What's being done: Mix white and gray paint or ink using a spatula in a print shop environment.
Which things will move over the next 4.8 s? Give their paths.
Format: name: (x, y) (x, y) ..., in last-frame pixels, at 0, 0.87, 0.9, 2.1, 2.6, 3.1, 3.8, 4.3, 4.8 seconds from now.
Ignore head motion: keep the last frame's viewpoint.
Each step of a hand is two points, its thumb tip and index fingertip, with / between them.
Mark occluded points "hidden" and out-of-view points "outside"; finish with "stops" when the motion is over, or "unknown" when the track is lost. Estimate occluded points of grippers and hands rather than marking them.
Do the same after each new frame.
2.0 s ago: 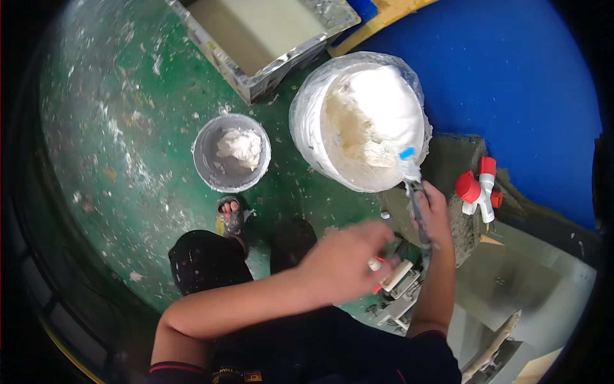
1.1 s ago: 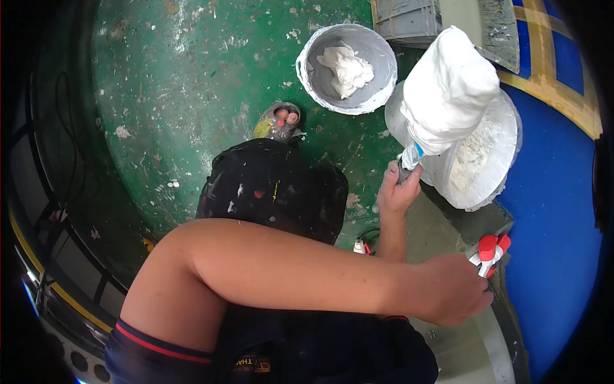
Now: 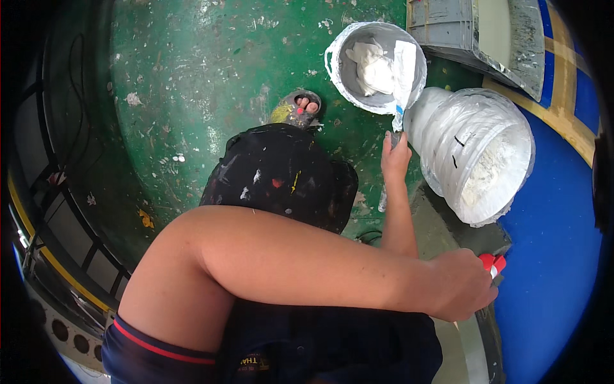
long-handled spatula with blue neck: (397, 127) (398, 130) (398, 130) (497, 216) (455, 168) (468, 157) (487, 199) (473, 228) (393, 127)
left hand: (467, 302)/(467, 291) (465, 301)/(465, 290) (464, 301)/(465, 291) (503, 132)/(494, 110) (496, 130)/(491, 116) (492, 126)/(487, 115) (522, 146)/(523, 139) (449, 347)/(463, 340) (452, 348)/(458, 336)
right hand: (387, 134)/(396, 134) (389, 136)/(393, 139) (388, 137)/(391, 141) (494, 223)/(499, 219) (457, 170)/(459, 181) (469, 153)/(464, 175) (485, 208)/(472, 220) (452, 220)/(467, 215) (387, 141)/(398, 140)

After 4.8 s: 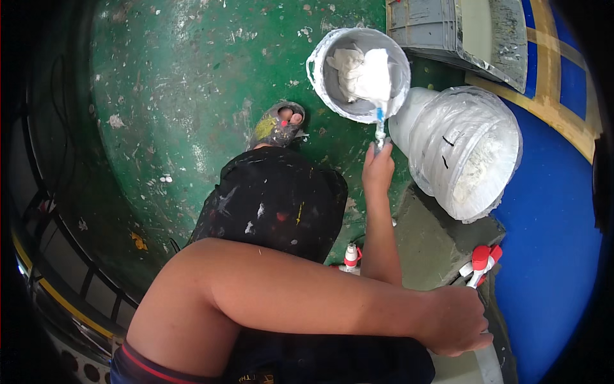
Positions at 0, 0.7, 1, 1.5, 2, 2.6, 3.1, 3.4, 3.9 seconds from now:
long-handled spatula with blue neck: (380, 132) (395, 145) (374, 134) (443, 187) (490, 221) (444, 160) (455, 152) (470, 175) (489, 236)
left hand: (458, 343)/(464, 331) (469, 328)/(468, 320) (469, 317)/(466, 311) (464, 337)/(472, 330) (515, 127)/(503, 109) (488, 123)/(480, 114) (486, 117)/(476, 109) (488, 116)/(480, 109) (461, 331)/(470, 323)
right hand: (375, 147)/(386, 145) (381, 151)/(392, 150) (364, 145)/(374, 144) (435, 193)/(414, 182) (491, 227)/(490, 231) (443, 162)/(445, 164) (454, 144)/(448, 159) (469, 178)/(463, 188) (470, 238)/(478, 229)

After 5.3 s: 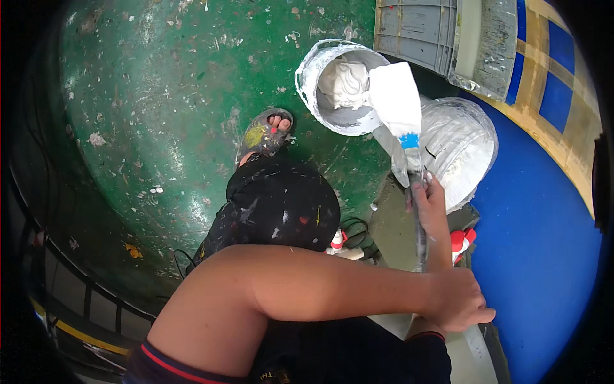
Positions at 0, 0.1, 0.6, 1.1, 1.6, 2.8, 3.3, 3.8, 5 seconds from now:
long-handled spatula with blue neck: (414, 165) (416, 179) (482, 221) (452, 166) (431, 155) (454, 219) (368, 138) (405, 135) (407, 106)
left hand: (469, 319)/(467, 311) (470, 317)/(469, 310) (499, 171)/(500, 154) (461, 140)/(454, 127) (461, 138)/(455, 129) (464, 307)/(468, 304) (432, 341)/(439, 332) (481, 299)/(485, 291) (229, 297)/(222, 279)
right hand: (413, 185)/(412, 177) (418, 198)/(409, 191) (479, 227)/(486, 225) (444, 157)/(443, 155) (432, 149)/(426, 158) (441, 225)/(448, 220) (360, 154)/(370, 148) (449, 187)/(451, 162) (433, 149)/(432, 136)

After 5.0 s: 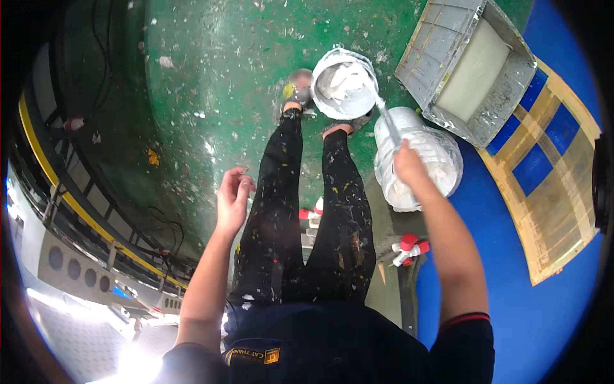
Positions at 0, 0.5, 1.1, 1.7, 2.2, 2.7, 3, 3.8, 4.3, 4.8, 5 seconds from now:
long-handled spatula with blue neck: (389, 123) (369, 130) (356, 120) (352, 128) (346, 114) (361, 111) (371, 87) (379, 100) (382, 108) (357, 102) (339, 111)
left hand: (248, 180)/(248, 171) (210, 176)/(213, 173) (208, 180)/(212, 178) (220, 179)/(224, 177) (356, 187)/(357, 151) (441, 174)/(448, 158) (430, 118)/(427, 109) (411, 89)/(400, 84) (308, 89)/(319, 91) (304, 76)/(328, 86) (295, 62)/(309, 67)
right hand: (394, 155)/(399, 148) (360, 161)/(365, 156) (368, 150)/(367, 149) (353, 163)/(354, 160) (375, 163)/(369, 140) (376, 119)/(377, 113) (372, 69)/(375, 70) (358, 85)/(360, 73) (370, 100)/(370, 99) (346, 91)/(348, 97) (331, 100)/(337, 105)

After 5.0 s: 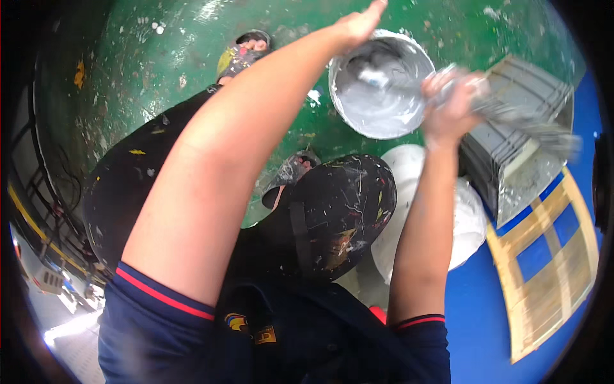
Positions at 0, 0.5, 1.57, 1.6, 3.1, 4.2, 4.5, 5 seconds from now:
long-handled spatula with blue neck: (456, 98) (466, 51) (479, 99) (469, 108) (498, 62) (468, 128) (468, 124) (500, 58)
small bucket of gray paint: (382, 84) (405, 90) (430, 94) (429, 92) (407, 107) (429, 100) (432, 98) (414, 94)
left hand: (382, 3)/(374, 30) (387, 11)/(372, 36) (394, 21)/(389, 56) (395, 18)/(391, 53) (400, 35)/(390, 62) (395, 34)/(394, 55) (396, 31)/(395, 51) (387, 29)/(384, 52)
right hand: (459, 72)/(459, 87) (463, 34)/(464, 48) (482, 67)/(483, 66) (481, 73)/(482, 74) (493, 46)/(492, 52) (475, 83)/(481, 85) (474, 86)/(476, 91) (489, 44)/(489, 43)

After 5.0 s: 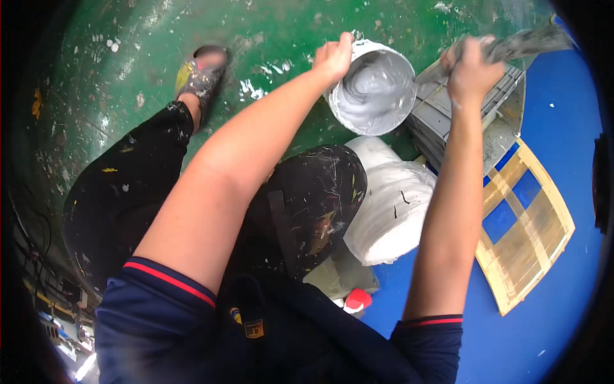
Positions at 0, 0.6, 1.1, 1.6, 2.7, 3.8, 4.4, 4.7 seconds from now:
long-handled spatula with blue neck: (460, 63) (451, 109) (426, 120) (430, 110) (433, 76) (443, 65) (464, 53) (435, 71)
small bucket of gray paint: (371, 88) (376, 96) (369, 74) (374, 72) (379, 66) (381, 69) (372, 84) (374, 90)
left hand: (352, 33)/(346, 53) (355, 37)/(348, 57) (315, 42)/(332, 55) (318, 31)/(331, 50) (328, 22)/(336, 40) (332, 28)/(338, 49) (331, 35)/(334, 56) (334, 38)/(336, 60)
right hand: (451, 51)/(451, 50) (462, 82)/(466, 87) (448, 127)/(451, 132) (463, 105)/(456, 110) (436, 44)/(433, 53) (446, 36)/(449, 51) (457, 34)/(468, 44) (430, 53)/(436, 55)

